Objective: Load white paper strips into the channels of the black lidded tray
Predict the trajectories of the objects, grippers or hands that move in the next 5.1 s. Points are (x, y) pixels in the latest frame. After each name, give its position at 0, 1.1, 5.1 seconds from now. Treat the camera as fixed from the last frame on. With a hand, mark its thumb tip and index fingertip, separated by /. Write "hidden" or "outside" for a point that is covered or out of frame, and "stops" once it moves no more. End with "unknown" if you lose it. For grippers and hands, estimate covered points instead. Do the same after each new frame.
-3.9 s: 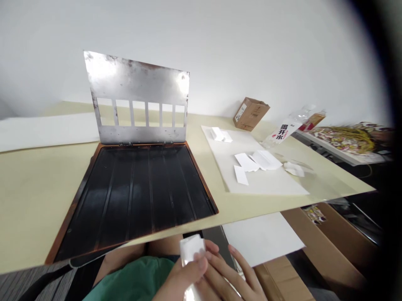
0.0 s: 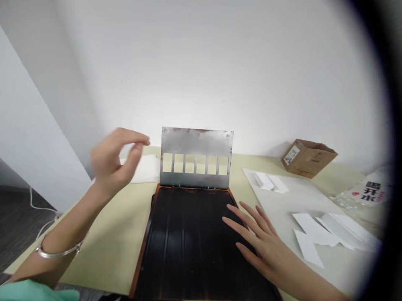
black tray with slotted metal lid: (198, 238) (192, 222) (197, 200)
left hand: (143, 153)/(149, 147) (142, 185)/(145, 176) (172, 164)/(179, 156)
right hand: (241, 243)/(226, 220) (190, 289)/(181, 264) unknown

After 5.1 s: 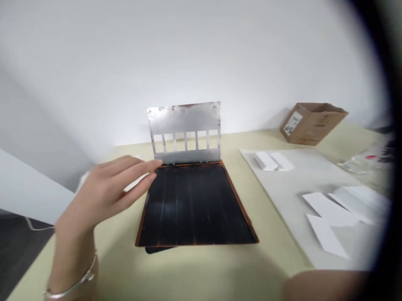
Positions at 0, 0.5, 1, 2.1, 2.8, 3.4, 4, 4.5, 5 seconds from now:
translucent plastic sheet: hidden (109, 178) (120, 164) (207, 155) (215, 150) (205, 149) (206, 154) (220, 168) (225, 184)
left hand: (146, 177)/(156, 163) (136, 186)/(135, 181) (116, 156)/(113, 156) (170, 177)/(174, 165) (169, 179)/(173, 169) (164, 180)/(169, 174) (166, 181)/(173, 176) (165, 180)/(169, 177) (162, 177)/(171, 179)

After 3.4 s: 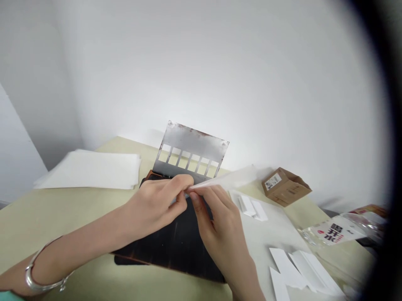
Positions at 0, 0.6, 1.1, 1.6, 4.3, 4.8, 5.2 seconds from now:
translucent plastic sheet: (226, 181) (233, 186) (242, 201) (241, 215) (241, 199) (247, 215) (250, 212)
left hand: (178, 192)/(187, 188) (189, 195)/(197, 193) (185, 193)/(194, 193) (184, 189)/(192, 194) unknown
right hand: (195, 197)/(188, 199) (199, 199)/(190, 194) (196, 204)/(189, 195) (195, 202)/(186, 200) (206, 219)/(233, 200) (200, 224)/(211, 225) (201, 221)/(207, 226)

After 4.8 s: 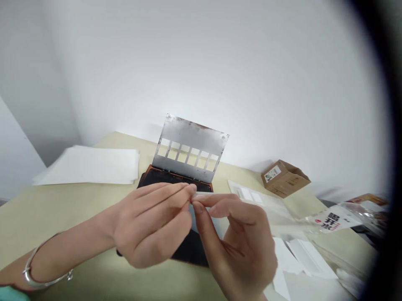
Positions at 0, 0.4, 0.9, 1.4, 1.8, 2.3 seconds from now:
translucent plastic sheet: (248, 205) (251, 202) (258, 196) (244, 198) (201, 208) (200, 193)
right hand: (200, 215)/(211, 216) (201, 212)/(207, 216) (202, 212)/(205, 215) (202, 197)/(197, 195) (197, 183)/(195, 182) (189, 190)/(185, 186)

